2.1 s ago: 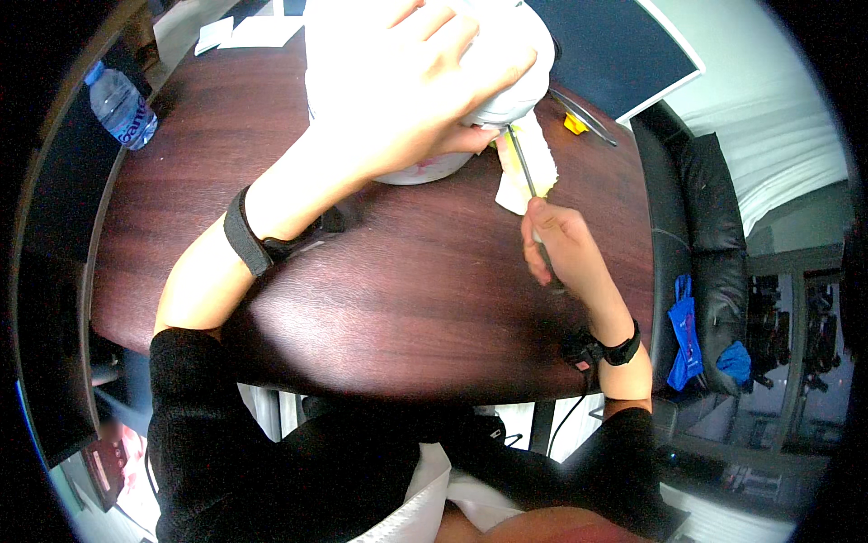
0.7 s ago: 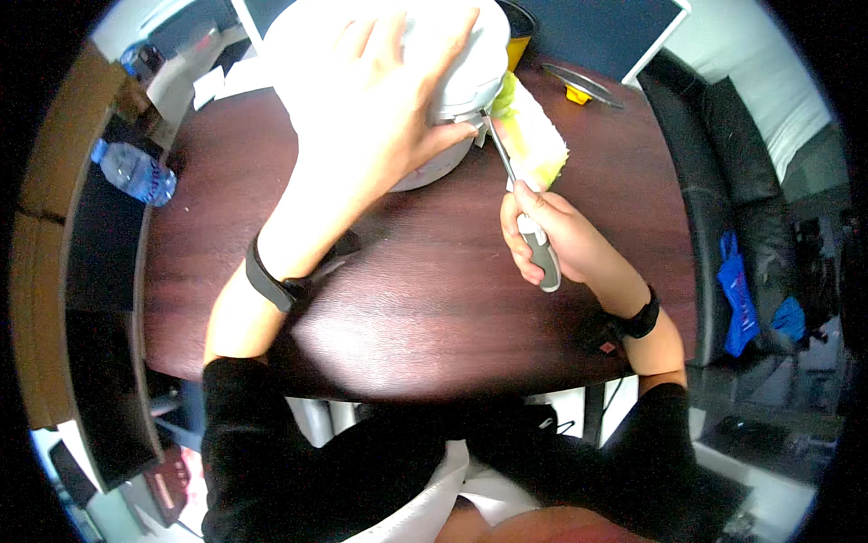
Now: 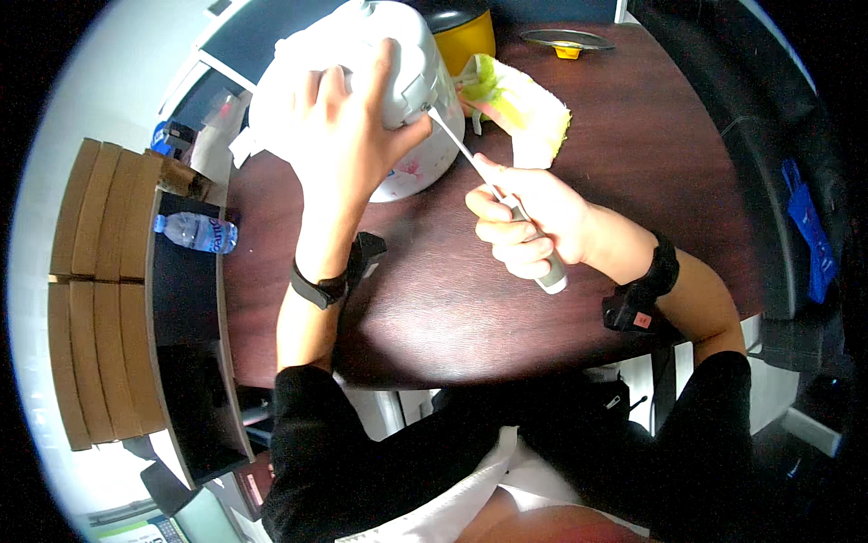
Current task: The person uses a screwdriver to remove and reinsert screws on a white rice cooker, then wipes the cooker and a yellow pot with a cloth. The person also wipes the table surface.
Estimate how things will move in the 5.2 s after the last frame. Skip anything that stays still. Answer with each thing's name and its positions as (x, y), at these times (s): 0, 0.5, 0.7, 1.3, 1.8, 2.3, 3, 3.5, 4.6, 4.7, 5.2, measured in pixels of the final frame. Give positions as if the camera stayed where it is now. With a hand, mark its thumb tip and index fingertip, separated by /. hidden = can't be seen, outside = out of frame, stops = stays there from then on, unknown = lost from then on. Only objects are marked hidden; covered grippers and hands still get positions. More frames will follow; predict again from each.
gray-handled screwdriver: (509, 204) (508, 162) (497, 204) (506, 160) (509, 192) (507, 191) (503, 191) (510, 177) (509, 157) (510, 150) (503, 197)
left hand: (414, 117)/(395, 41) (410, 122)/(389, 49) (409, 125)/(387, 51) (412, 126)/(390, 51) (414, 126)/(395, 50) (411, 125)/(392, 52) (412, 128)/(392, 52) (412, 128)/(393, 51) (420, 129)/(407, 49) (416, 136)/(392, 49) (411, 137)/(385, 47)
right hand: (475, 155)/(507, 217) (486, 162)/(525, 196) (473, 170)/(504, 228) (485, 160)/(523, 193) (482, 167)/(524, 220) (479, 161)/(518, 214) (481, 165)/(515, 217) (487, 160)/(526, 208) (491, 153)/(530, 179) (492, 149)/(531, 168) (476, 161)/(514, 218)

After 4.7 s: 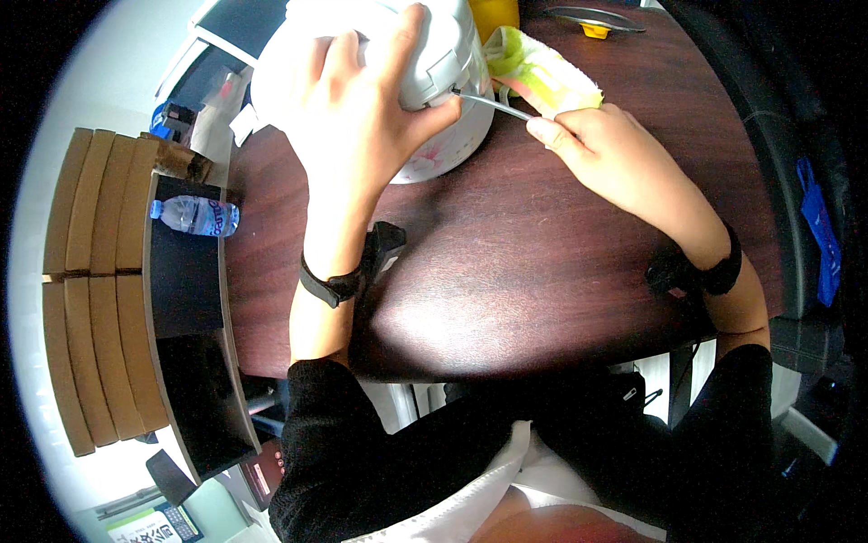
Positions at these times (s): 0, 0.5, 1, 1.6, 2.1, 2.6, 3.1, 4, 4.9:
gray-handled screwdriver: (547, 128) (540, 179) (550, 117) (536, 187) (541, 179) (538, 146) (537, 146) (521, 205) (551, 118)
right hand: (528, 125)/(567, 149) (512, 137)/(550, 203) (530, 120)/(559, 126) (510, 141)/(544, 215) (512, 137)/(553, 207) (512, 135)/(559, 183) (515, 132)/(560, 181) (498, 147)/(521, 231) (529, 124)/(581, 139)

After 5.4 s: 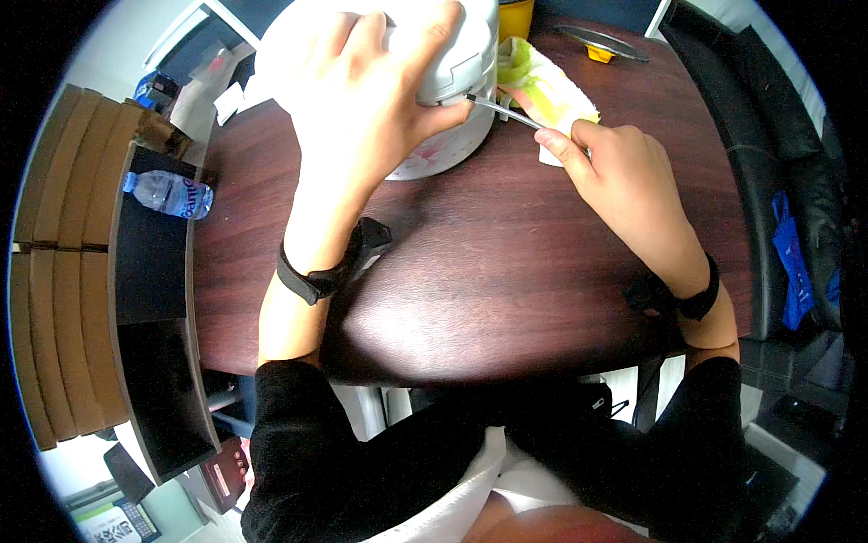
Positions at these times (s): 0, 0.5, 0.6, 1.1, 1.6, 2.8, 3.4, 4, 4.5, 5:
gray-handled screwdriver: (556, 137) (563, 137) (567, 134) (565, 134) (552, 177) (589, 126) (573, 158) (547, 191) stops
white rice cooker: (381, 75) (383, 76) (382, 77) (380, 79) (380, 79) (377, 86) (359, 94) (341, 94) (336, 98) (373, 75)
left hand: (433, 110)/(449, 4) (440, 110)/(453, 5) (443, 105)/(452, 5) (444, 111)/(450, 11) (448, 108)/(453, 10) (452, 100)/(451, 0) (461, 82)/outside (437, 64)/outside (420, 48)/outside (465, 70)/outside
right hand: (540, 138)/(578, 154) (548, 137)/(588, 160) (548, 133)/(589, 158) (545, 134)/(589, 156) (523, 136)/(553, 207) (552, 122)/(599, 152) (539, 121)/(576, 192) (523, 131)/(543, 220) (519, 138)/(543, 220) (526, 141)/(548, 230)

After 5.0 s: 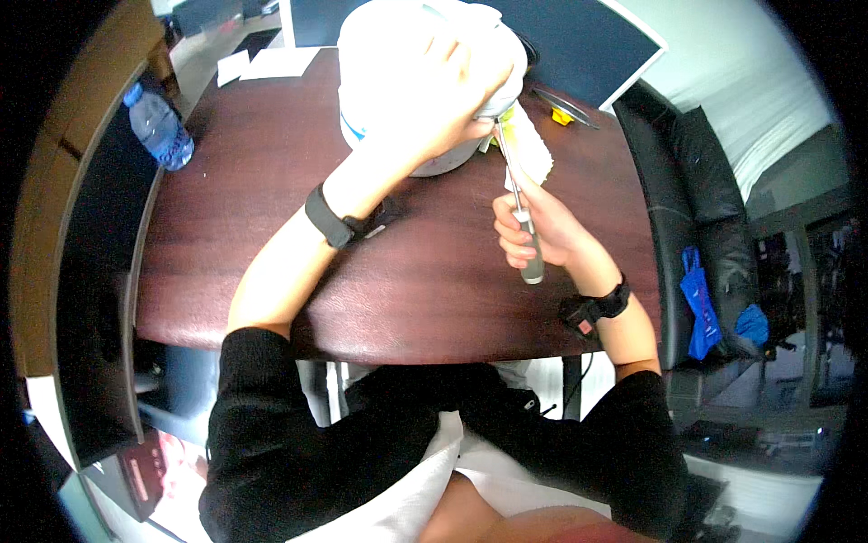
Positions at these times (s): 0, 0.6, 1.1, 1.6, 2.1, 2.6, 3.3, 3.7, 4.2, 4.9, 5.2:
gray-handled screwdriver: (519, 208) (590, 166) (573, 172) stops
white rice cooker: (427, 84) (450, 77) (461, 84) (463, 90) (454, 94) (370, 109) (378, 118) (382, 119) (386, 103) (365, 99) (365, 99)
left hand: (488, 105)/(517, 54) (465, 115)/(506, 62) (463, 119)/(504, 62) (453, 129)/(490, 61) (421, 133)/(463, 67) (260, 156)/(292, 85) (350, 165)/(270, 83) (362, 171)/(287, 57) (337, 154)/(286, 74) (289, 139)/(266, 113) (289, 141)/(270, 115)
right hand: (516, 163)/(520, 228) (569, 156)/(576, 158) (563, 166)/(570, 176) (592, 152)/(588, 164) (598, 152)/(590, 161) (587, 154)/(584, 168) (475, 85)/(451, 80) (475, 113)/(457, 106) (484, 122)/(471, 125) (475, 137)/(450, 137) (477, 141)/(467, 125)

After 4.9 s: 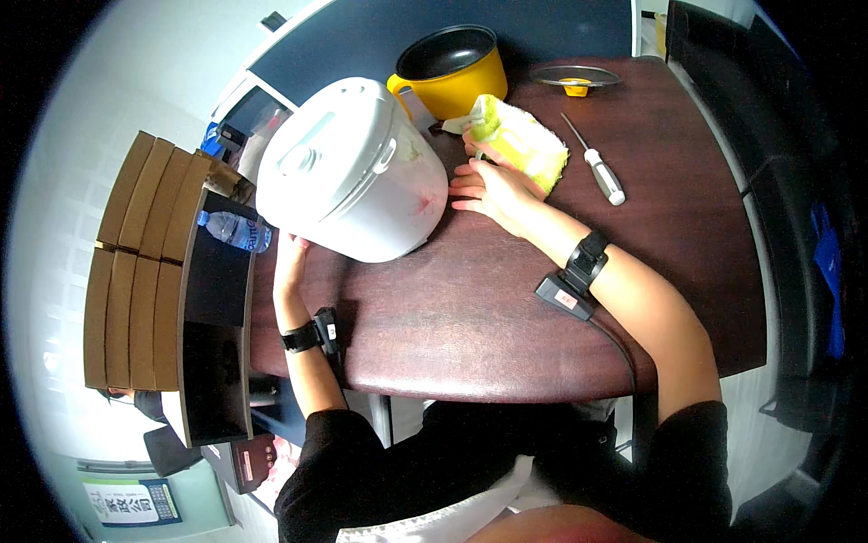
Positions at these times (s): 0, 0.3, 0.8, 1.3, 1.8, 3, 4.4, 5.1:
white rice cooker: (354, 171) (352, 172) (351, 174) (351, 176) (351, 175) (334, 196) (296, 185) (295, 186)
yellow-green and white cloth: (521, 143) (521, 143) (521, 143) (521, 143) (521, 143) (524, 162) (556, 170) (554, 172)
left hand: (301, 230)/(300, 203) (301, 232)/(303, 203) (309, 234)/(302, 203) (309, 234)/(302, 202) (307, 236)/(303, 206) (372, 204)/(339, 131) (295, 183)/(256, 152) (296, 182)/(257, 155)
right hand: (471, 160)/(458, 166) (471, 164)/(469, 148) (471, 169)/(463, 157) (471, 168)/(472, 144) (471, 172)/(474, 144) (530, 166)/(518, 153) (566, 141)/(555, 133) (565, 148)/(552, 137)

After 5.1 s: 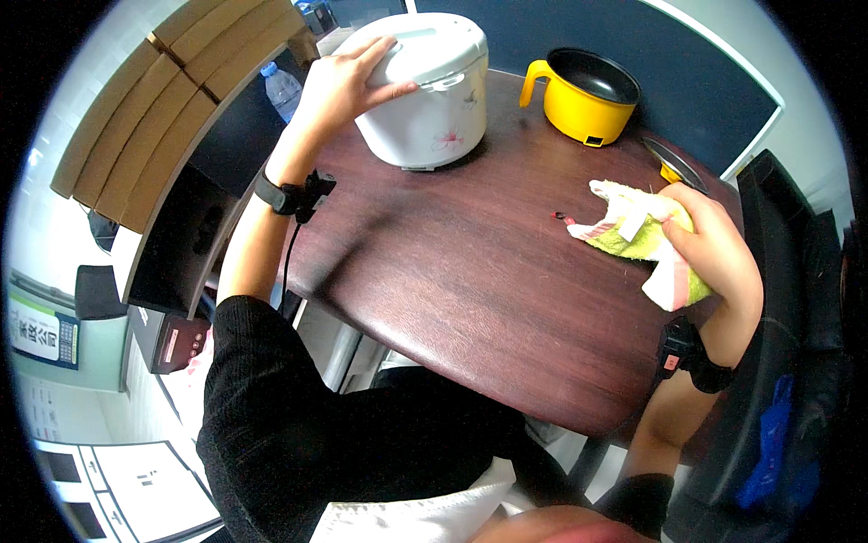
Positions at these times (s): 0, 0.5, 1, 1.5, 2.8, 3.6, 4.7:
yellow-green and white cloth: (648, 233) (648, 234) (655, 235) (642, 186) (679, 189) (716, 229) (699, 364)
yellow pot with handle: (590, 96) (590, 96) (590, 96) (590, 96) (583, 98) (573, 93) (546, 87)
left hand: (413, 88)/(390, 39) (411, 87)/(391, 37) (355, 50)/(369, 30) (628, 197)/(635, 144) (551, 64)/(527, 73) (532, 58)/(530, 79) (645, 259)/(653, 261)
right hand: (668, 223)/(661, 208) (674, 223)/(666, 207) (679, 226)/(670, 207) (678, 175)/(667, 151) (692, 174)/(689, 148) (738, 226)/(737, 198) (717, 373)/(726, 346)

